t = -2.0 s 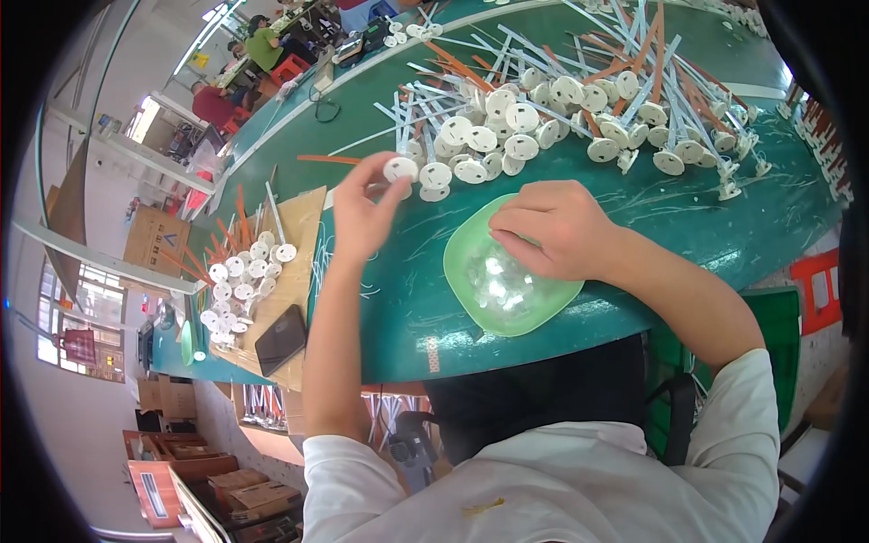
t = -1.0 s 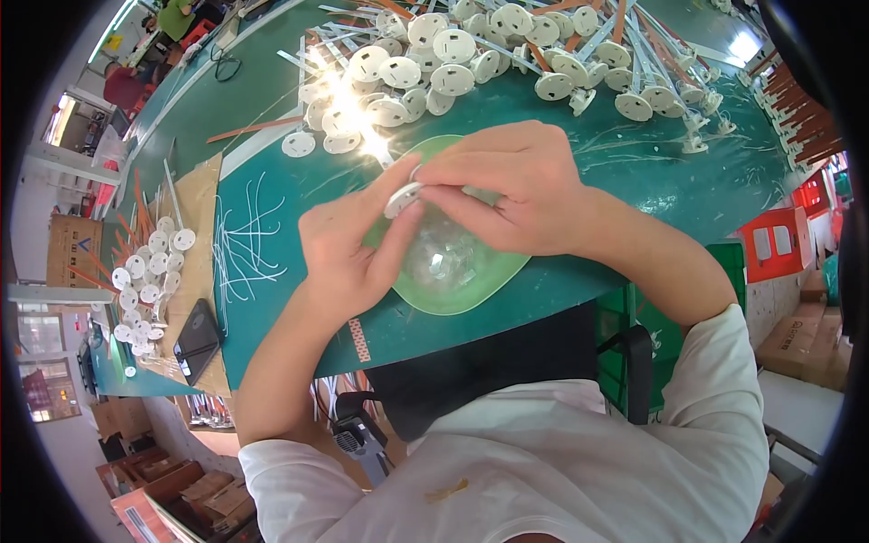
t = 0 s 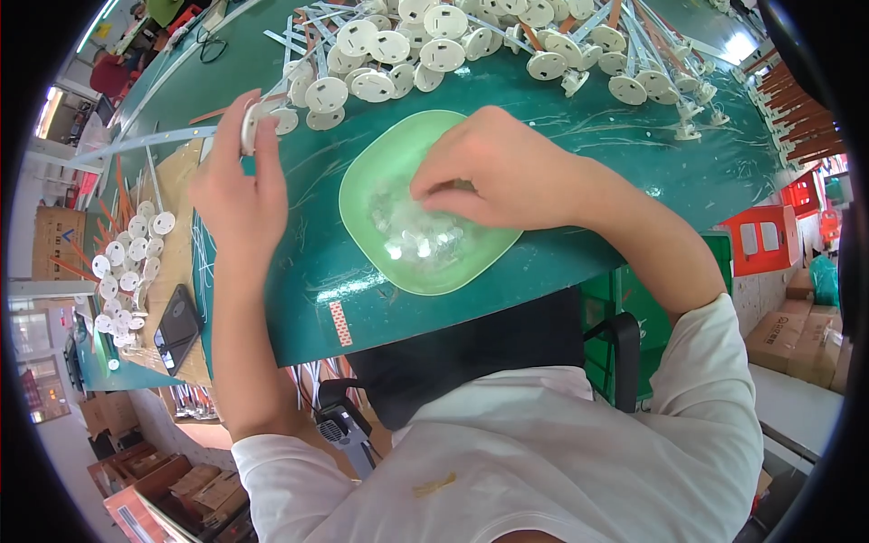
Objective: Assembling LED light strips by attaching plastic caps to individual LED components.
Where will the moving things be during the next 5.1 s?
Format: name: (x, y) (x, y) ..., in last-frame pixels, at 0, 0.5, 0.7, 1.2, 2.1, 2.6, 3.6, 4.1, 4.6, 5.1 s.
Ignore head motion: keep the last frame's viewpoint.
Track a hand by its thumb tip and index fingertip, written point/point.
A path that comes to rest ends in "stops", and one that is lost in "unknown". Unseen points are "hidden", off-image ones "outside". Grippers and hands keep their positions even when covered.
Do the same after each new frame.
LED strip with round white base: (253, 128) (349, 187) (352, 196) (344, 192) (331, 189) (389, 150) (385, 160) (372, 168) (129, 167) (148, 193)
left hand: (273, 122)/(256, 94) (397, 188)/(388, 146) (400, 192)/(391, 157) (395, 185)/(383, 155) (378, 180)/(359, 154) (373, 206)/(351, 96) (393, 228)/(342, 120) (401, 209)/(363, 126) (164, 164)/(169, 162) (190, 195)/(175, 192)
right hand: (442, 204)/(431, 193) (421, 174)/(424, 165) (415, 184)/(415, 178) (426, 178)/(412, 173) (425, 161)/(416, 153) (421, 168)/(418, 162) (416, 194)/(412, 181) (418, 202)/(406, 182) (425, 153)/(422, 136) (425, 159)/(431, 151)

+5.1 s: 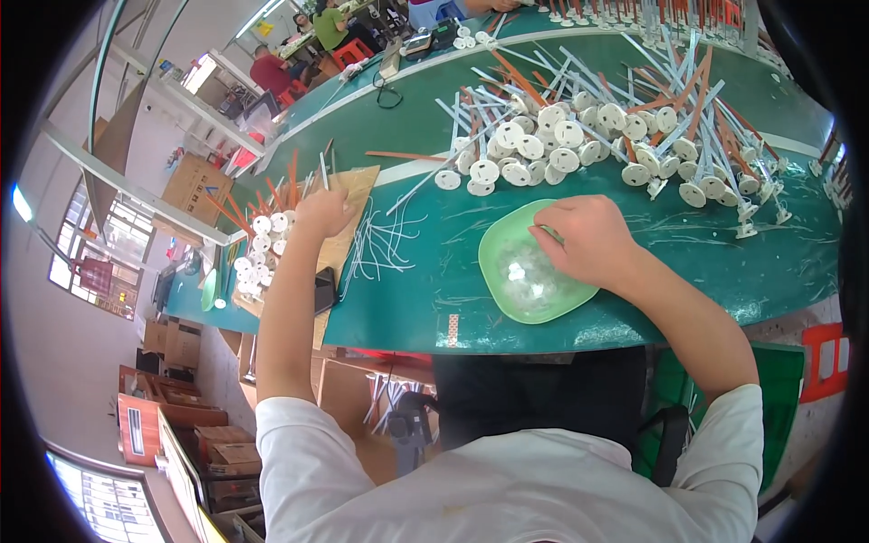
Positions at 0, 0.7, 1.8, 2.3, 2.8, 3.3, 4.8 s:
LED strip with round white base: (327, 190) (334, 216) stops
LED strip with round white base: hidden hidden (508, 222) (512, 238) (507, 223) (508, 217) (484, 211)
left hand: (357, 206)/(344, 199) (538, 102)/(510, 119) (522, 229)/(527, 209) (519, 244)/(531, 212) (528, 228)/(531, 206) (527, 218)/(526, 204) (514, 221)/(503, 191)
right hand: (544, 232)/(549, 227) (551, 225)/(557, 225) (538, 222)/(544, 202) (535, 233)/(533, 225) (530, 228)/(531, 211) (556, 262)/(553, 253) (540, 223)/(538, 217)

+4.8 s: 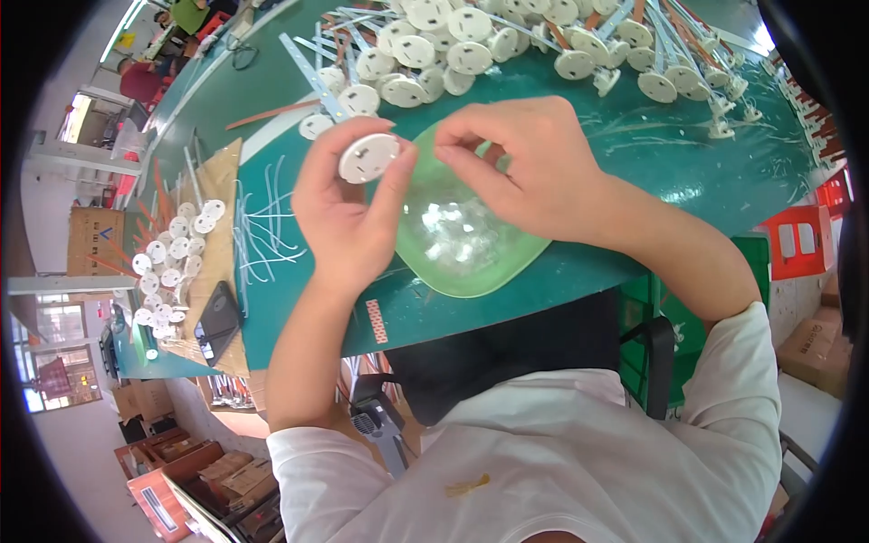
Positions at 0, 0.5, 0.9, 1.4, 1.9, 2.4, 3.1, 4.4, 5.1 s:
LED strip with round white base: (369, 157) (387, 132) (407, 124) (413, 140) (333, 106) (194, 180) hidden hidden hidden
LED strip with round white base: hidden hidden hidden hidden hidden hidden (330, 83) (427, 171) (377, 158)
left hand: (416, 159)/(389, 122) (421, 156)/(395, 90) (404, 150)/(393, 83) (425, 169)/(394, 104) (347, 108)/(340, 74) (208, 198)/(206, 192) (338, 97)/(328, 84) (441, 178)/(434, 126) (410, 143)/(401, 112)
right hand: (454, 153)/(450, 145) (467, 144)/(467, 138) (461, 142)/(457, 136) (452, 158)/(447, 148) (460, 134)/(456, 103) (455, 163)/(462, 128) (465, 150)/(468, 141) (458, 167)/(447, 153) (487, 190)/(467, 179)

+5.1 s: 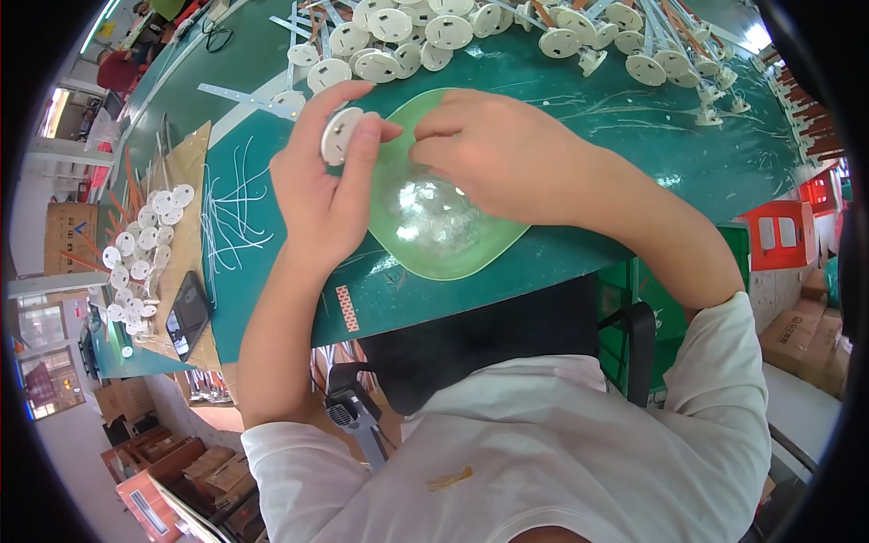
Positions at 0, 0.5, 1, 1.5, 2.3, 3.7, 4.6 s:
LED strip with round white base: (342, 136) (355, 144) (350, 140) (384, 118) (389, 120) (148, 138) (195, 174)
left hand: (377, 119)/(369, 87) (394, 129)/(389, 102) (386, 129)/(379, 97) (377, 145)/(359, 47) (395, 173)/(361, 74) (164, 134)/(174, 132) (202, 183)/(200, 166)
right hand: (459, 170)/(437, 158) (459, 173)/(448, 167) (439, 156)/(414, 146) (429, 132)/(414, 124) (409, 157)/(400, 149) (415, 154)/(414, 136) (427, 158)/(426, 145)

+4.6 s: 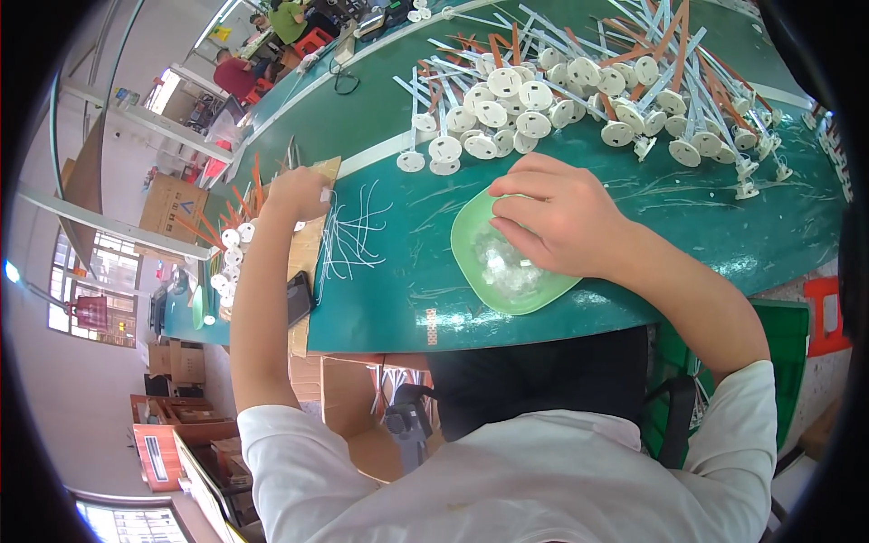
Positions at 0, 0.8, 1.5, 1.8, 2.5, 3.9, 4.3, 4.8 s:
LED strip with round white base: (410, 162) (410, 161) (440, 166) (484, 211) (491, 207) (446, 207) (450, 206) (456, 213)
left hand: (326, 202)/(326, 188) (429, 169)/(424, 140) (453, 172)/(445, 141) (495, 224)/(493, 184) (504, 222)/(508, 185) (494, 219)/(480, 195) (491, 223)/(483, 202) (502, 227)/(489, 204)
right hand: (511, 222)/(510, 212) (512, 217)/(511, 208) (517, 190)/(512, 175) (506, 216)/(506, 197) (519, 210)/(516, 202) (512, 212)/(512, 211) (511, 208)/(509, 203) (506, 205)/(503, 200)

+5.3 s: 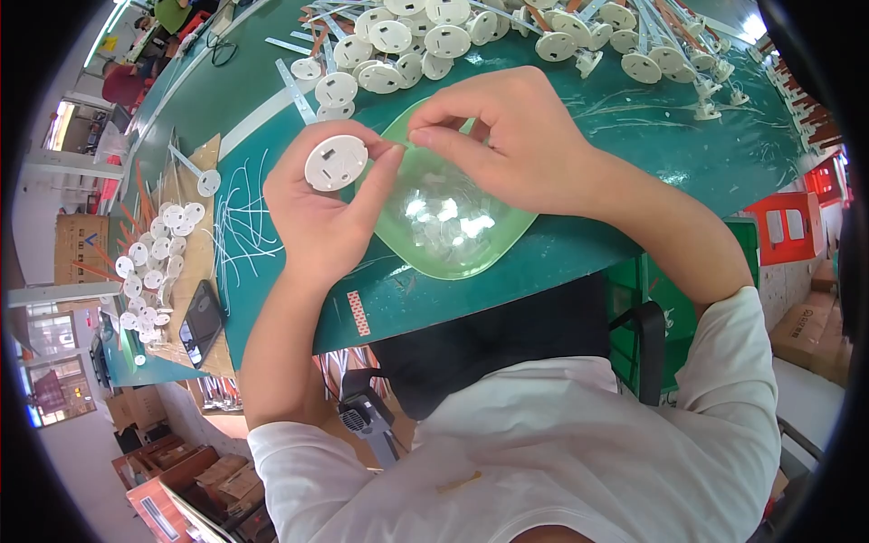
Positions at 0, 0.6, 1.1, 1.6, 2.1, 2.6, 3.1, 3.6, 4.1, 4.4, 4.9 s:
LED strip with round white base: (335, 163) (338, 164) (353, 164) (398, 122) (386, 129) (390, 104) (295, 69) (173, 158) (183, 172) (192, 184) (192, 184)
LED strip with round white base: (306, 68) (306, 68) (306, 68) (306, 68) (306, 68) (306, 68) (306, 68) (306, 68) (306, 68) (310, 71) (297, 85)
left hand: (397, 158)/(377, 139) (397, 164)/(378, 145) (400, 162)/(379, 139) (375, 149)/(370, 67) (377, 175)/(354, 81) (372, 153)/(353, 75) (298, 81)/(316, 60) (230, 162)/(213, 169) (254, 108)/(238, 104) (312, 90)/(321, 68) (326, 86)/(307, 69)
right hand: (430, 140)/(422, 133) (433, 147)/(418, 145) (435, 123)/(432, 116) (427, 130)/(423, 123) (425, 151)/(421, 140) (415, 148)/(413, 136) (426, 126)/(424, 103) (425, 159)/(432, 156) (432, 162)/(435, 157) (430, 166)/(433, 161) (426, 124)/(426, 106)

